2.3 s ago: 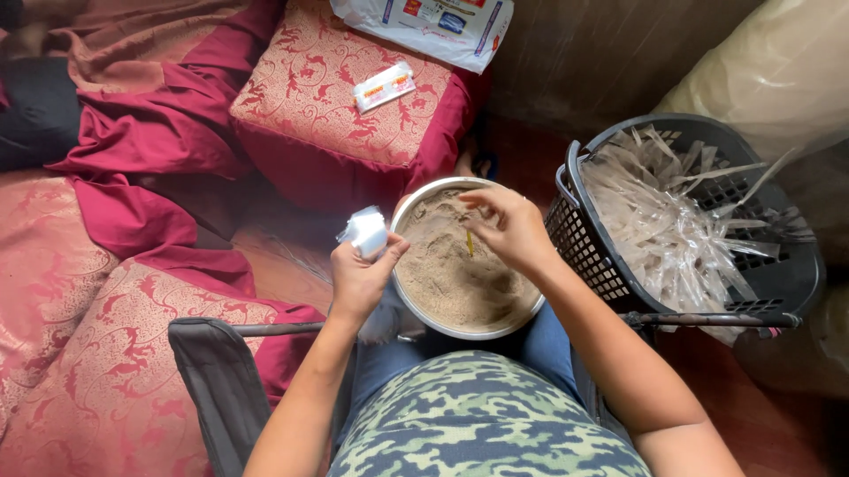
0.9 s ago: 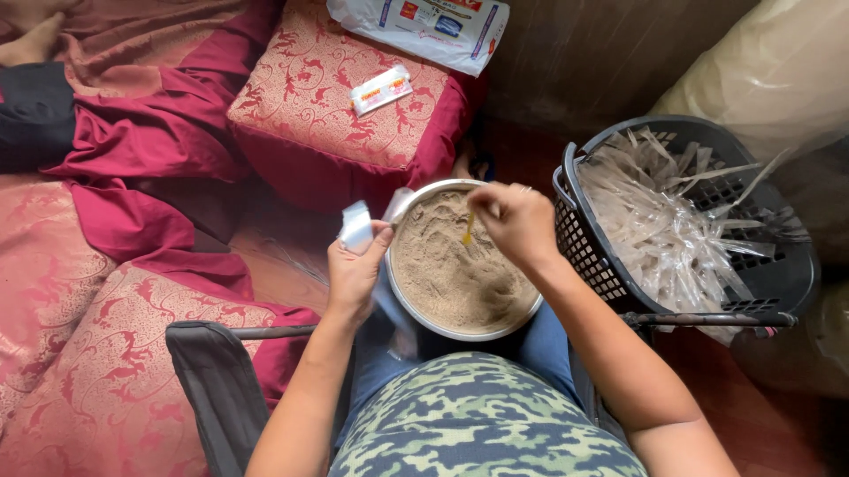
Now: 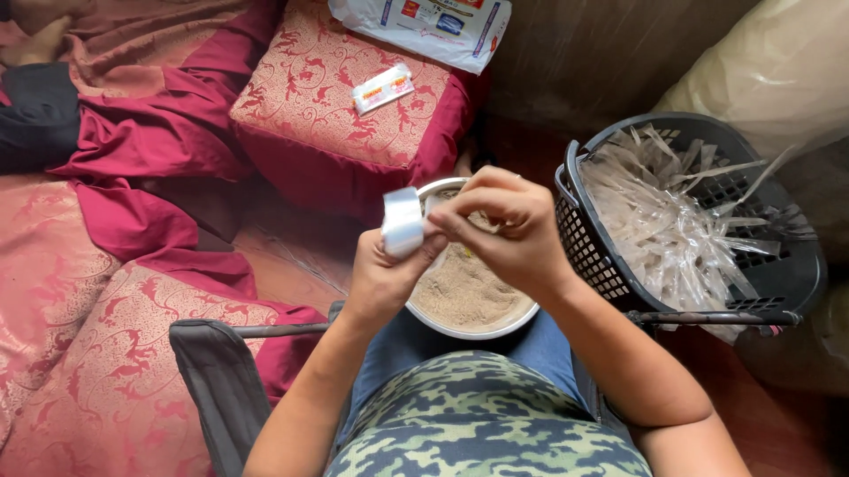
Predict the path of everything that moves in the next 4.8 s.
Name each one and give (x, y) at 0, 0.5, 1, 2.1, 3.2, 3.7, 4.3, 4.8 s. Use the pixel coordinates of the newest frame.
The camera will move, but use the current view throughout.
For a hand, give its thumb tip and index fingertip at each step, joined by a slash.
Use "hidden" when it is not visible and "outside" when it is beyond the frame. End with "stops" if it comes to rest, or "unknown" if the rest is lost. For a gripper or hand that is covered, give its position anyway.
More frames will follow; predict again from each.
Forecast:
bundle of clear plastic sleeves: (402, 223) (375, 214) (400, 228) (389, 235) (404, 234) (399, 232) (397, 231) (392, 229)
narrow clear plastic sleeve: (434, 212) (427, 224) (437, 235) (592, 168) hidden hidden hidden hidden
left hand: (454, 242)/(453, 233) (415, 216)/(426, 207) (445, 246)/(444, 238) (407, 234)/(427, 240) (455, 234)/(451, 239) (451, 236)/(442, 243) (431, 227)/(440, 243) (421, 231)/(435, 248)
right hand: (430, 212)/(436, 219) (441, 214)/(443, 229) (448, 216)/(434, 222) (658, 127)/(652, 141) (443, 221)/(442, 221) (446, 215)/(447, 213) (455, 218)/(456, 218) (439, 287)/(435, 286)

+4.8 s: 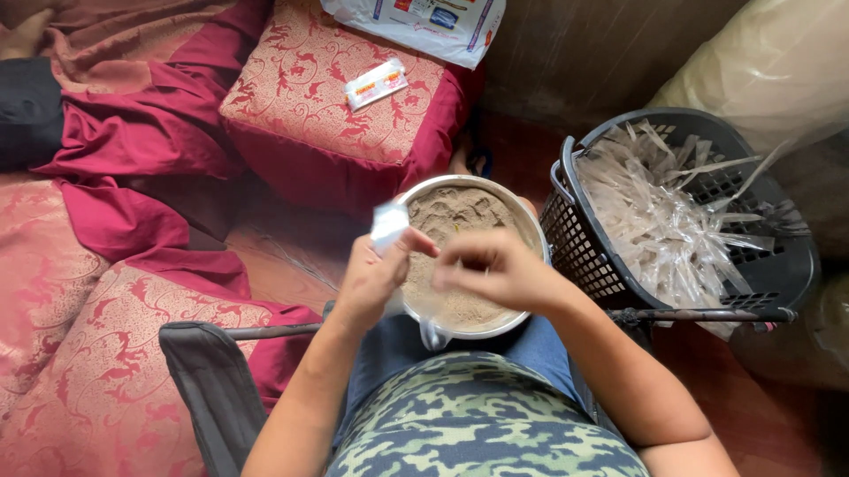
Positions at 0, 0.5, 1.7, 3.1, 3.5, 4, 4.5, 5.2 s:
bundle of clear plastic sleeves: (389, 228) (378, 239) (374, 235) (405, 229) (420, 256) (387, 207) (410, 232) (420, 233)
small yellow spoon: (462, 244) (462, 244) (475, 230) (472, 255) stops
narrow clear plastic sleeve: (441, 233) (440, 236) (426, 232) (441, 226) (490, 200) (441, 230) (455, 247) (458, 267)
left hand: (418, 229)/(432, 246) (425, 237)/(428, 258) (415, 242)/(410, 239) (464, 252)/(454, 233) (461, 272)/(465, 266) (433, 210)/(443, 195) (459, 256)/(458, 250) (459, 256)/(454, 259)
right hand: (436, 287)/(432, 286) (463, 214)/(471, 244) (483, 213)/(482, 197) (445, 215)/(450, 221) (503, 152)/(505, 160) (444, 229)/(446, 242) (450, 233)/(439, 228) (472, 214)/(467, 217)

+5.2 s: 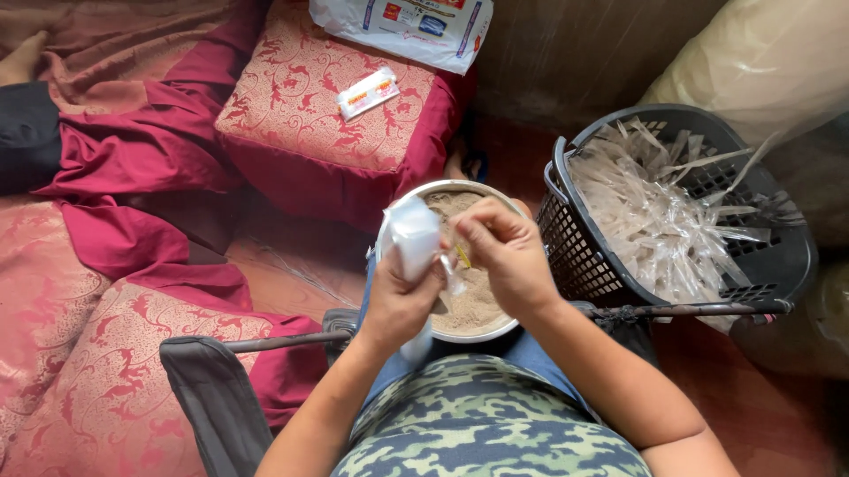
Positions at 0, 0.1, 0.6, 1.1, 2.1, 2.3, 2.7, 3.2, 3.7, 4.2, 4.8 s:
bundle of clear plastic sleeves: (413, 237) (425, 248) (389, 240) (399, 236) (375, 240) (360, 238) (372, 238) (376, 237) (375, 237) (366, 233) (406, 244)
small yellow spoon: (463, 257) (463, 257) (463, 257) (463, 257) (463, 257) (466, 260) (450, 259) (463, 197) (476, 188) (472, 237) (466, 249)
narrow clear plastic sleeve: (451, 269) (473, 232) (654, 164) hidden hidden hidden hidden hidden hidden hidden hidden
narrow clear plastic sleeve: hidden hidden hidden hidden (431, 233) (420, 241) (428, 236) (428, 230) (431, 228) (396, 213) (449, 218)
left hand: (452, 258)/(447, 261) (458, 266)/(454, 274) (393, 228)/(424, 243) (443, 244)/(443, 256) (419, 249)/(414, 253) (404, 246)/(397, 247) (417, 248)/(409, 243) (416, 246)/(413, 239) (422, 245)/(413, 239) (413, 238)/(404, 234) (452, 261)/(443, 248)
right hand: (463, 216)/(458, 219) (496, 185)/(489, 190) (690, 111)/(705, 119) (438, 243)/(442, 243) (458, 234)/(448, 220) (461, 246)/(452, 236) (459, 233)/(457, 231) (484, 171)/(481, 165) (496, 163)/(494, 158) (478, 214)/(473, 213) (447, 198)/(450, 203)

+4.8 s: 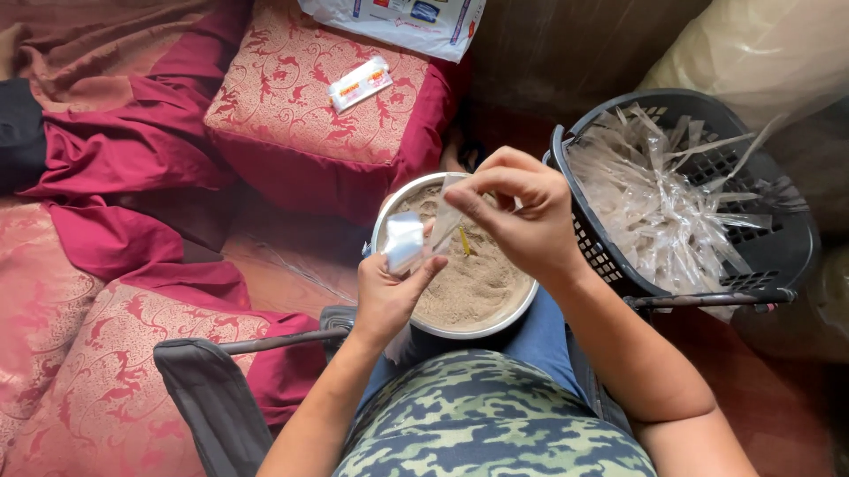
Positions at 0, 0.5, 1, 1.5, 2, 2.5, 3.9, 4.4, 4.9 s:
bundle of clear plastic sleeves: (403, 242) (404, 261) (380, 244) (382, 240) (349, 220) (391, 251) (401, 247) (376, 234) (371, 231)
small yellow spoon: (464, 242) (464, 242) (464, 242) (464, 242) (464, 242) (464, 242) (464, 242) (464, 242) (466, 206)
narrow clear plastic sleeve: (447, 216) (448, 217) (444, 208) (432, 241) (404, 249) (473, 216) hidden hidden hidden
left hand: (451, 259)/(442, 246) (448, 271)/(454, 267) (431, 259)/(440, 264) (428, 249)/(437, 249) (409, 231)/(400, 228) (437, 274)/(434, 263) (443, 261)/(440, 261) (419, 244)/(413, 248) (409, 237)/(408, 235)
right hand: (444, 196)/(448, 201) (451, 184)/(453, 188) (464, 160)/(461, 178) (449, 207)/(444, 231) (421, 266)/(415, 263) (502, 173)/(496, 175) (448, 235)/(451, 241) (456, 224)/(447, 216) (474, 185)/(471, 182)

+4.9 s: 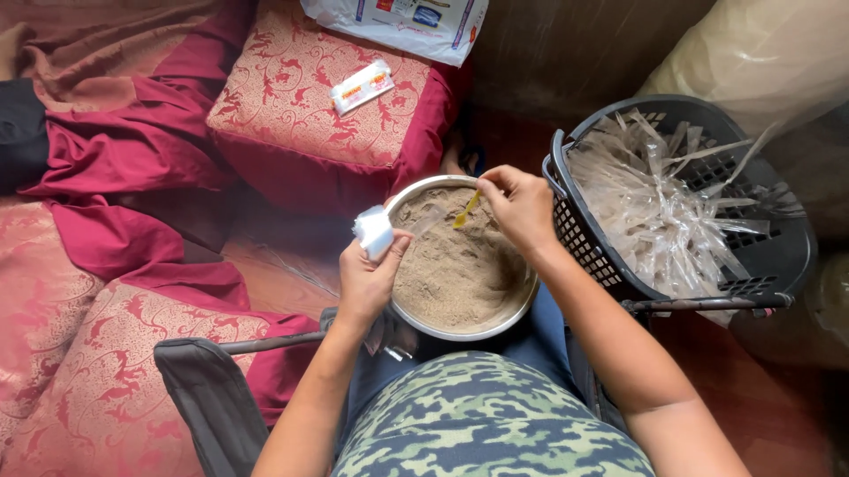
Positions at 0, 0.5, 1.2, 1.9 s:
small yellow spoon: (468, 208) (486, 177) (488, 177) (458, 204)
right hand: (475, 186)/(473, 184) (503, 153)/(501, 147) (508, 152)/(508, 147) (476, 177)/(475, 169)

